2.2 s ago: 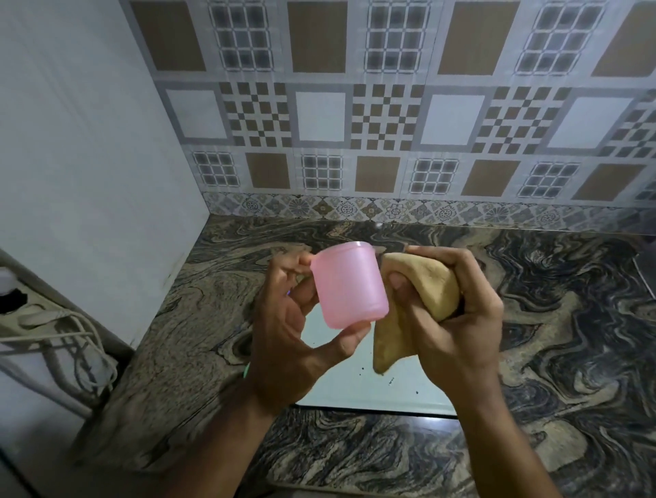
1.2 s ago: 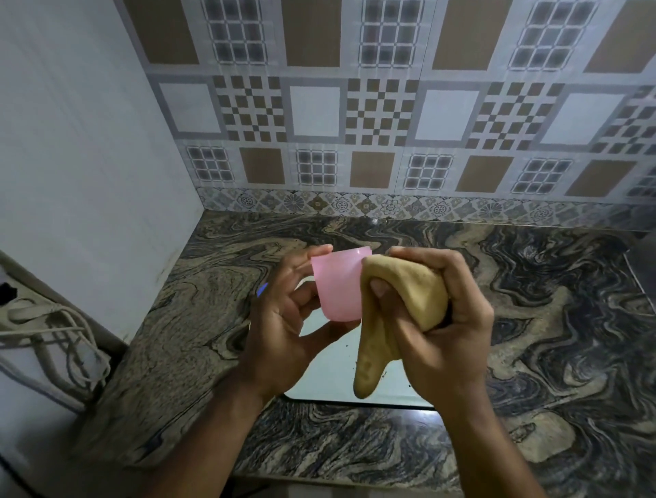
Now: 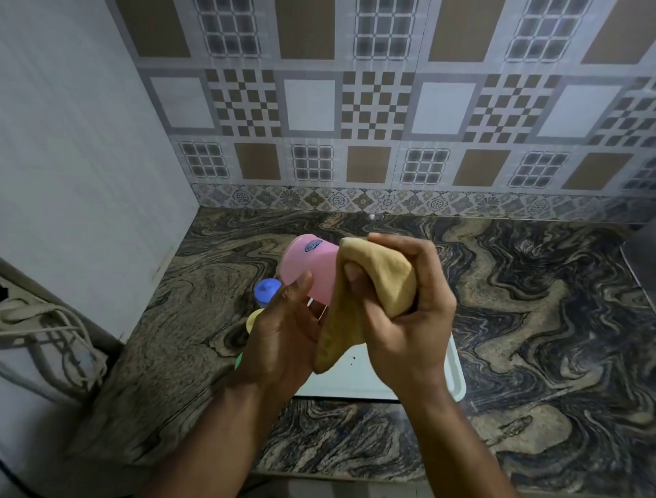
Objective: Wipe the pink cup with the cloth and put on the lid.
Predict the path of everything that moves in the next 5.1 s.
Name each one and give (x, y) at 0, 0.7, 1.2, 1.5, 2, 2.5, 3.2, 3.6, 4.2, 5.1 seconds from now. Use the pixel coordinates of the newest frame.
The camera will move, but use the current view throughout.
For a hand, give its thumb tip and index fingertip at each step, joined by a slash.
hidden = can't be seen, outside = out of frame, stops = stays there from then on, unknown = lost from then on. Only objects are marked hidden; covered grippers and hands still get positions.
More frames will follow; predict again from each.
pink plastic cup: (311, 266) (302, 267) (298, 264) (279, 248) (283, 262) (277, 268) stops
pink lid: hidden hidden hidden hidden hidden (430, 325) (442, 330) (449, 312) (459, 307) (426, 323)
yellow cloth: (367, 285) (359, 313) (384, 321) (389, 317) (400, 312) (495, 328) (547, 395) (535, 383) (469, 322) (440, 305)
left hand: (322, 280)/(342, 265) (296, 268)/(318, 258) (311, 279)/(282, 246) (293, 262)/(272, 234) (285, 276)/(277, 248) (341, 273)/(337, 261) (438, 348)/(430, 342) (431, 317)/(430, 316) (427, 322)/(430, 326) (388, 319)/(395, 328)
right hand: (355, 272)/(375, 248) (344, 295)/(359, 274) (368, 305)/(381, 282) (374, 300)/(389, 283) (388, 303)/(399, 286) (479, 306)/(499, 296) (532, 371)/(548, 357) (528, 363)/(541, 349) (460, 299)/(482, 299) (415, 291)/(432, 273)

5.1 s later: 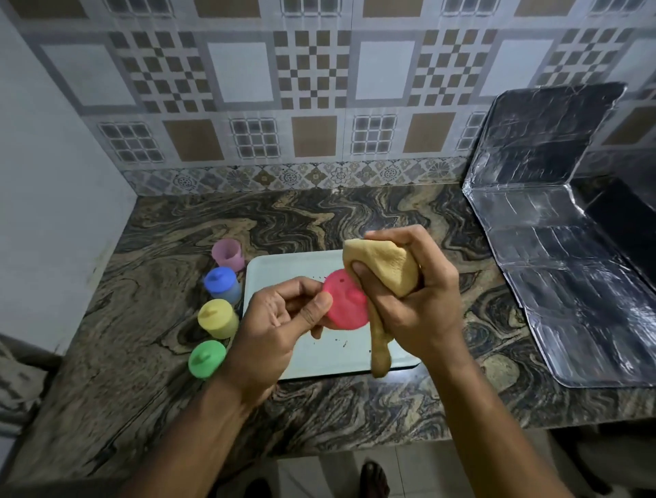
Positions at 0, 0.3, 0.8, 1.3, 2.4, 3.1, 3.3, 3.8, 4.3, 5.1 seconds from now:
pink lid: (345, 299) (343, 306) (317, 295) (317, 280) (319, 290) (310, 274) (317, 290) (326, 308) (315, 307) (309, 289)
yellow cloth: (381, 275) (409, 239) (367, 291) (367, 287) (368, 289) (373, 285) (362, 282) (391, 249) (356, 281) (349, 303)
left hand: (329, 296)/(337, 304) (327, 301)/(335, 305) (308, 268)/(324, 279) (315, 293)/(329, 273) (320, 297)/(325, 278) (305, 282)/(303, 260) (317, 293)/(323, 271) (321, 307)/(328, 295) (307, 305)/(318, 298) (307, 300)/(301, 283)
right hand: (356, 264)/(371, 243) (388, 228)/(405, 203) (351, 288)/(362, 258) (346, 275)/(373, 256) (347, 272)/(372, 258) (355, 268)/(389, 248) (334, 272)/(366, 245) (367, 236)/(386, 219) (330, 274)/(348, 249) (332, 280)/(341, 274)

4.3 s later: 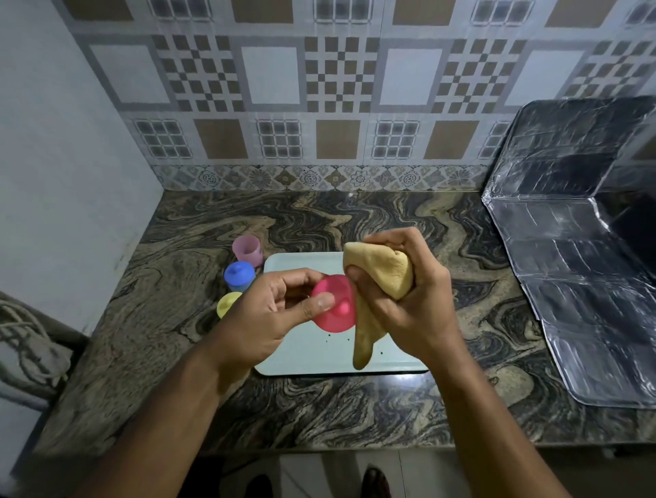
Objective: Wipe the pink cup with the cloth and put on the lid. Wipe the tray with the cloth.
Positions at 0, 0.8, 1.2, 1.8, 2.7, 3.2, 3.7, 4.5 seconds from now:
pink lid: (334, 303) (329, 287) (283, 252) (248, 244) stops
yellow cloth: (376, 279) (367, 302) (360, 294) (369, 311) (355, 311) (306, 254) (281, 266) (285, 334)
left hand: (327, 300)/(337, 294) (326, 296)/(321, 279) (275, 255)/(269, 249) (242, 241)/(238, 237) (257, 233)/(250, 227) (300, 376)/(300, 362) (291, 376)/(292, 365) (291, 386)/(283, 382)
right hand: (351, 271)/(369, 248) (351, 278)/(360, 273) (350, 267)/(361, 266) (357, 289)/(367, 283) (349, 310)/(350, 294) (304, 259)/(305, 243) (290, 269)/(286, 263) (290, 338)/(286, 331)

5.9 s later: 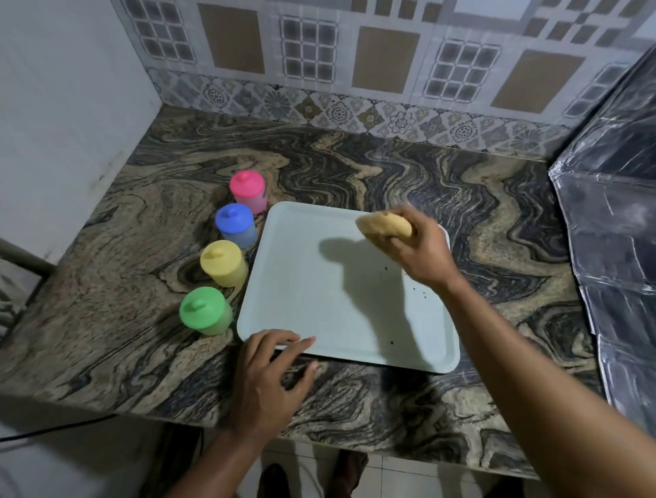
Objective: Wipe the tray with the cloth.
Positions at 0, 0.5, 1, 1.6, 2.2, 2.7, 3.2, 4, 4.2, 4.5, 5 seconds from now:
yellow cloth: (383, 227) (368, 292) (386, 292) (388, 294) (364, 315) (355, 299) (272, 318) (301, 266) (315, 327) (327, 226) (355, 332)
left hand: (310, 362)/(310, 339) (338, 360)/(341, 347) (340, 362)/(341, 347) (338, 363)/(340, 348) (328, 365)/(325, 346) (292, 366)/(287, 349) (292, 360)/(288, 347) (303, 361)/(298, 342) (313, 359)/(310, 350) (313, 360)/(308, 350) (363, 370)/(362, 352)
right hand: (384, 240)/(382, 224) (383, 309)/(372, 287) (396, 303)/(394, 289) (408, 311)/(402, 289) (386, 326)/(368, 285) (361, 319)/(359, 303) (273, 332)/(255, 316) (311, 271)/(297, 255) (325, 338)/(309, 324) (336, 235)/(327, 221) (380, 338)/(356, 326)

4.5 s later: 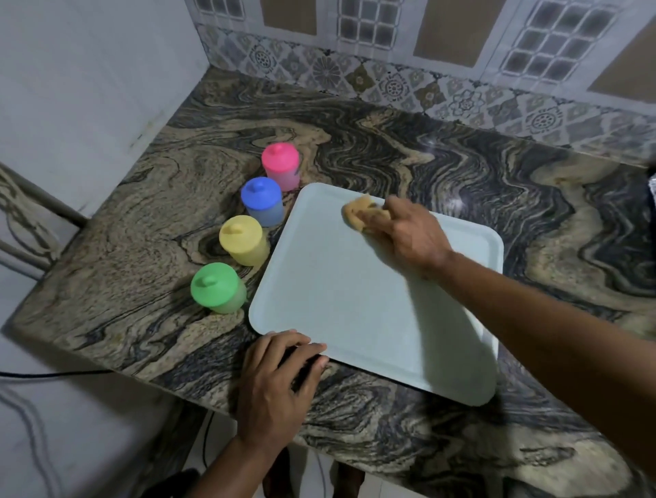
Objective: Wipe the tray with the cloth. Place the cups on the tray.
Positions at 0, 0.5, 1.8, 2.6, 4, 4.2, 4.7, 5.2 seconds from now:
yellow cloth: (362, 214) (377, 334) (422, 214) (547, 329) stops
yellow lidded cup: (244, 240) (244, 240) (244, 240) (244, 240) (463, 242) (476, 245) (477, 243) (479, 241)
green lidded cup: (218, 287) (218, 287) (218, 287) (218, 287) (388, 225) (421, 227) (424, 217) (424, 217)
left hand: (321, 359)/(318, 347) (375, 382)/(377, 361) (370, 379)/(375, 363) (368, 381)/(371, 357) (391, 250)/(395, 203) (423, 248)/(428, 205) (375, 217)/(368, 179) (269, 220)/(256, 187)
right hand: (368, 226)/(360, 209) (400, 351)/(375, 331) (446, 225)/(435, 205) (498, 288)/(513, 269) (448, 257)/(481, 239) (462, 261)/(494, 241) (438, 194)/(472, 167) (276, 176)/(282, 144)

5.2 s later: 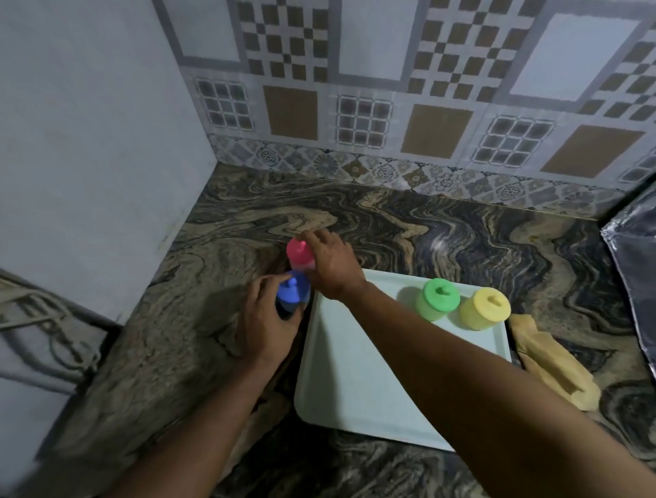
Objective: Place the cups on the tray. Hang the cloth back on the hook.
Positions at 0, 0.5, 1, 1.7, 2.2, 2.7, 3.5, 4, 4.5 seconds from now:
pink plastic cup: (302, 262) (377, 271) (393, 222) (393, 222) (393, 222) (393, 222) (393, 222) (393, 222) hidden
pink lid: (299, 249) (376, 261) (397, 209) (397, 209) (397, 209) (397, 209) (397, 209) (397, 209) hidden
yellow cloth: (554, 365) (554, 365) (554, 365) (554, 365) (554, 365) (524, 374) (534, 376) (495, 343) (354, 289)
pale green tray: (384, 365) (384, 365) (384, 365) (410, 353) (416, 270) (442, 278) stops
blue lidded cup: (292, 291) (330, 279) (341, 285) (356, 209) stops
left hand: (302, 309)/(290, 282) (335, 297)/(328, 266) (338, 315)/(333, 273) (302, 369)/(305, 351) (316, 281)/(317, 269) (346, 267)/(343, 248) (550, 357)/(579, 354) (530, 329)/(560, 306) (350, 291)/(331, 277)
right hand: (303, 267)/(304, 237) (373, 289)/(389, 258) (405, 308)/(422, 280) (509, 404)/(511, 385) (499, 314)/(495, 305) (544, 305)/(547, 300) (592, 399)/(621, 376) (591, 325)/(602, 320) (454, 215)/(409, 216)

